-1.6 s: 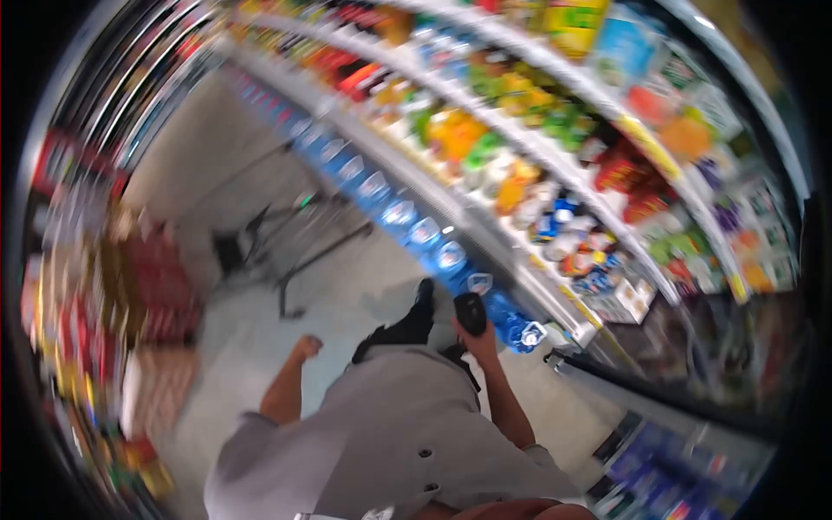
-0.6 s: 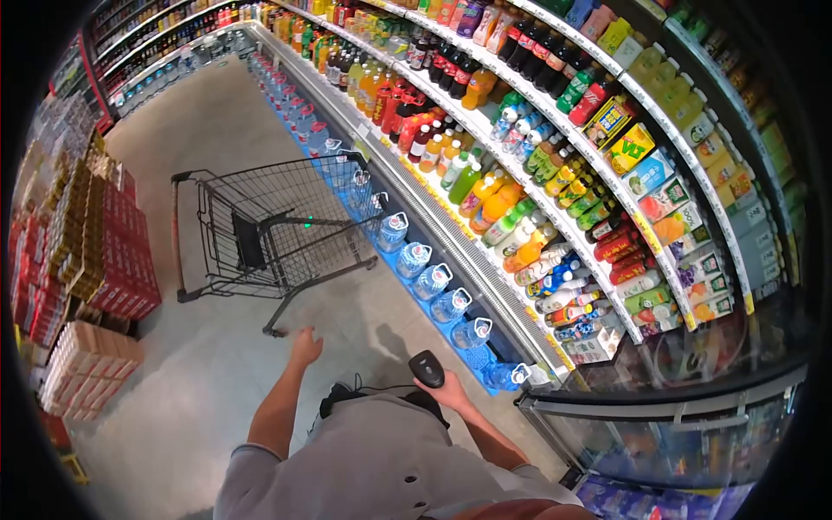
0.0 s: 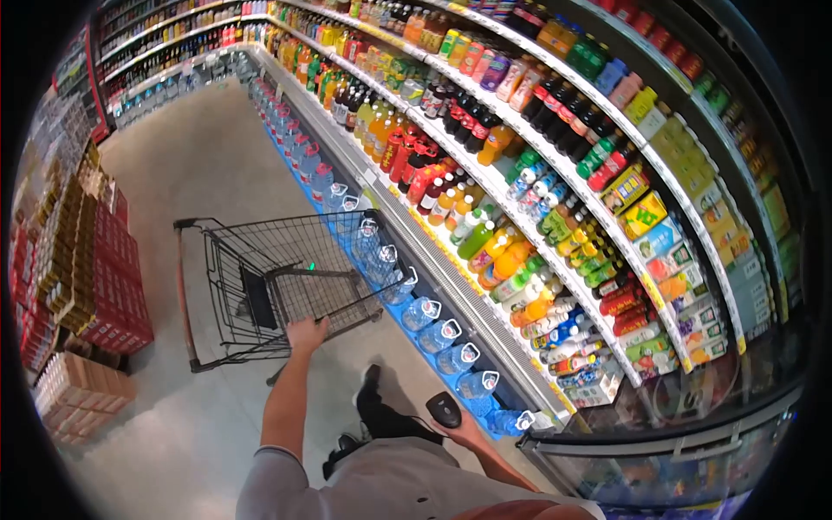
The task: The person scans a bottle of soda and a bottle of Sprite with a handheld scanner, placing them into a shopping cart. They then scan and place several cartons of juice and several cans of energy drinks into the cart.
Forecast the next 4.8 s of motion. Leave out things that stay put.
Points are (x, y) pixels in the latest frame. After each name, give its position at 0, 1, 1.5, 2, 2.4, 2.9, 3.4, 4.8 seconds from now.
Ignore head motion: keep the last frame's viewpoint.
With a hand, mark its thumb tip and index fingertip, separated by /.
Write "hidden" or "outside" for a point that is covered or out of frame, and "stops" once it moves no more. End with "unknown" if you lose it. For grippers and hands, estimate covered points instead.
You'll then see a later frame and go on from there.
black handheld barcode scanner: (445, 411) (379, 281) (337, 244) (308, 219) (305, 202) (333, 170) (327, 158) (402, 172)
black wire shopping cart: (286, 283) (254, 275) (248, 238) (241, 217) (235, 203) (233, 183) (243, 172) (241, 165)
left hand: (326, 318)/(310, 311) (287, 280)/(275, 284) (271, 234)/(259, 229) (260, 214)/(249, 200) (247, 198)/(241, 182) (252, 183)/(244, 164) (269, 157)/(262, 156) (505, 70)/(504, 54)
right hand: (432, 423)/(437, 416) (383, 292)/(380, 282) (336, 252)/(336, 246) (306, 223)/(308, 221) (304, 204)/(307, 203) (332, 172)/(333, 170) (324, 161)/(328, 159) (394, 174)/(402, 173)

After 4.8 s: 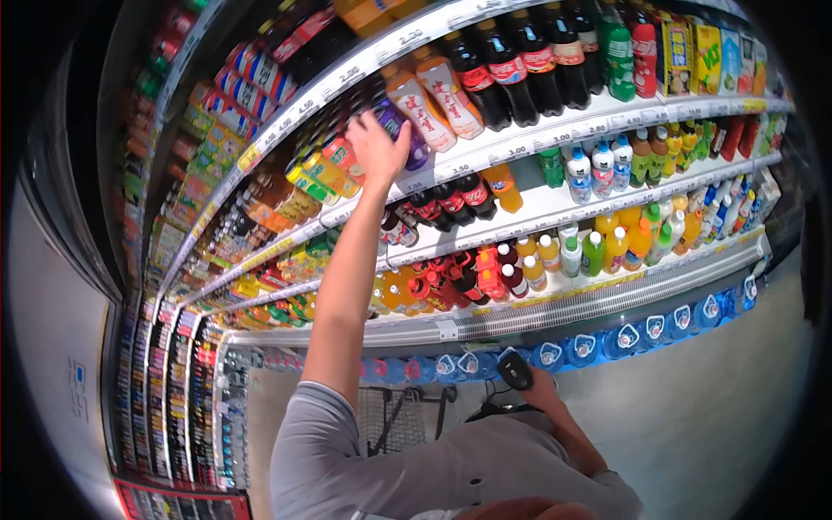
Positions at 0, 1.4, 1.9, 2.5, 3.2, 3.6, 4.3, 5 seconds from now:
black handheld barcode scanner: (515, 370) (406, 430) (359, 468) (358, 471) (375, 467) (376, 462) (394, 443) (431, 379)
purple drink can: (404, 136) (376, 447) (361, 464) (351, 476) (374, 465) (415, 469) (393, 463) (393, 463)
left hand: (405, 124)/(369, 112) (335, 434)/(352, 425) (326, 455)/(340, 452) (319, 466)/(322, 466) (353, 451)/(354, 452) (403, 455)/(398, 455) (389, 435)/(399, 438) (364, 268)/(338, 248)
right hand: (515, 387)/(516, 370) (409, 445)/(407, 434) (362, 476)/(360, 466) (360, 475)/(360, 468) (376, 476)/(378, 468) (376, 474)/(381, 464) (395, 457)/(400, 446) (433, 393)/(436, 381)

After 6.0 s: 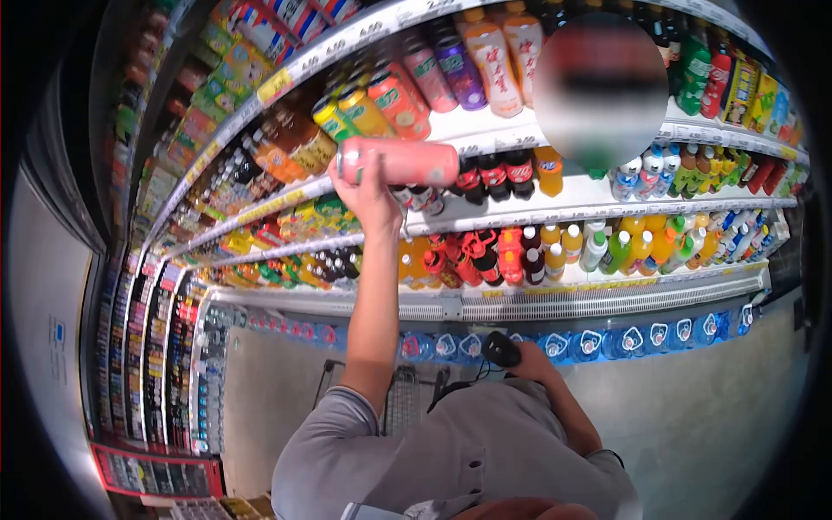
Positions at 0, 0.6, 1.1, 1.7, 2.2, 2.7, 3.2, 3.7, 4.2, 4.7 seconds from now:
black handheld barcode scanner: (501, 350) (458, 382) (396, 420) (360, 425) (366, 426) (396, 408) (401, 237) (354, 94) (358, 108) (378, 96)
pink drink can: (399, 162) (370, 404) (356, 447) (350, 457) (406, 454) stops
orange-red drink can: (398, 104) (398, 104) (398, 104) (398, 104) (398, 104) (398, 104) (398, 104) (404, 122) (397, 95) (398, 115)
left hand: (372, 153)/(349, 145) (323, 383)/(358, 361) (310, 440)/(323, 437) (309, 452)/(316, 451) (388, 437)/(383, 434) (379, 416)/(383, 416) (349, 364)/(350, 363) (397, 362)/(399, 361) (409, 381)/(412, 380) (418, 371)/(421, 369)
right hand: (501, 368)/(505, 355) (458, 395)/(459, 384) (405, 433)/(398, 425) (370, 434)/(362, 428) (366, 439)/(373, 427) (387, 427)/(398, 416) (392, 256)/(402, 235) (374, 111)/(358, 84) (375, 121)/(359, 86) (383, 110)/(380, 77)

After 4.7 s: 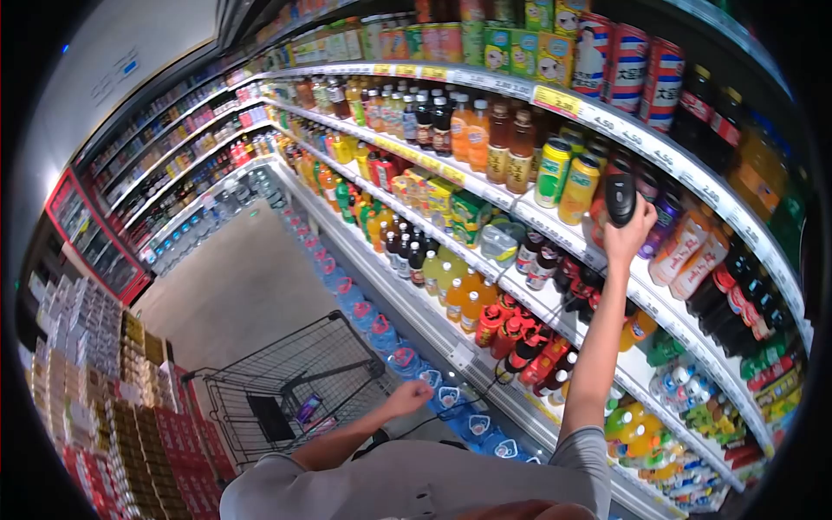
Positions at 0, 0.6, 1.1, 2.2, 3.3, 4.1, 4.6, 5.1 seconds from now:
black handheld barcode scanner: (620, 198) (630, 248) (554, 334) (313, 379) (327, 409) (380, 392) (526, 327) (561, 338)
orange-red drink can: (601, 212) (605, 235) (557, 285) (294, 380) (326, 422) (316, 416) stops
left hand: (430, 395)/(432, 395) (608, 248)/(613, 213) (558, 309)/(566, 266) (262, 362)/(291, 362) (320, 419)/(318, 411) (334, 382)/(336, 382) (508, 263)/(510, 240) (604, 197)/(589, 171)
right hand: (612, 209)/(635, 189) (623, 256)/(643, 237) (548, 336)/(568, 315) (313, 388)/(313, 378) (323, 421)/(334, 408) (370, 405)/(383, 391) (503, 331)/(516, 321) (543, 343)/(555, 333)

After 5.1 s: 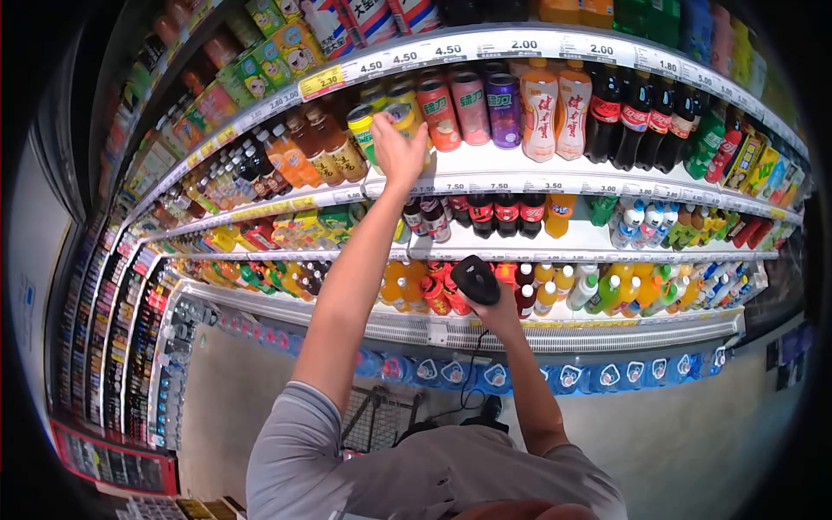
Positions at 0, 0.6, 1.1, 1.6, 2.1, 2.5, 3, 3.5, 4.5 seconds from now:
black handheld barcode scanner: (476, 279) (484, 309) (400, 390) (347, 456) (338, 482) (346, 472) (356, 473) (357, 470) (458, 392)
golden yellow drink can: (407, 125) (397, 289) (350, 383) (324, 448) (318, 475) (343, 479) (374, 479) (359, 456) hidden
left hand: (425, 128)/(393, 118) (375, 274)/(353, 268) (324, 366)/(338, 358) (307, 444)/(317, 432) (303, 467)/(309, 457) (343, 473)/(339, 467) (373, 475)/(368, 469) (371, 470)/(373, 470) (365, 173)/(346, 143)
right hand: (461, 296)/(468, 279) (463, 321)/(467, 302) (387, 408)/(381, 383) (352, 470)/(342, 454) (344, 489)/(340, 480) (349, 484)/(348, 473) (354, 487)/(360, 475) (356, 484)/(359, 471) (449, 408)/(456, 393)

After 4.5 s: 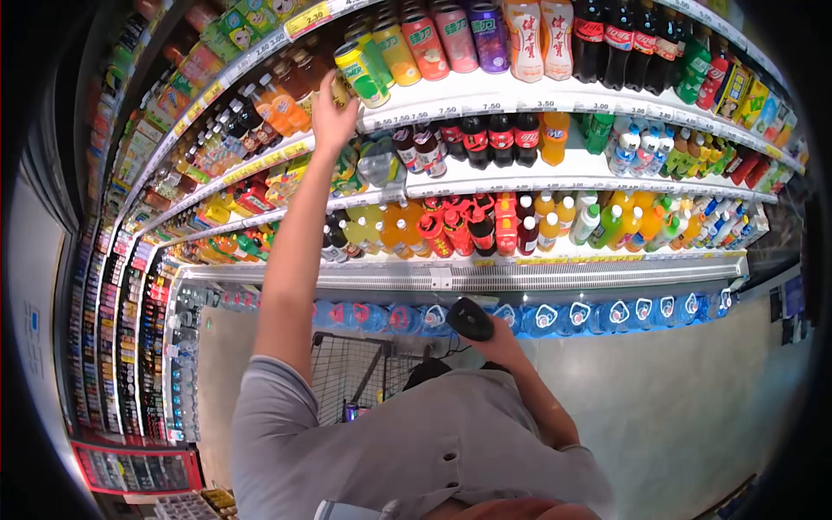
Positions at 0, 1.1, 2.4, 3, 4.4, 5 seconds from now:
black handheld barcode scanner: (471, 320) (492, 309) (357, 415) (343, 442) (346, 445) (369, 432)
yellow and green drink can: (361, 74) (378, 226) (344, 422) (343, 438) (352, 426) (367, 414)
left hand: (356, 99)/(335, 73) (343, 212)/(357, 202) (307, 425)/(319, 409) (309, 440)/(318, 431) (318, 424)/(328, 418) (338, 412)/(346, 408)
right hand: (463, 338)/(468, 321) (482, 326)/(484, 314) (365, 428)/(353, 416) (349, 452)/(344, 442) (352, 454)/(341, 438) (371, 444)/(366, 430)

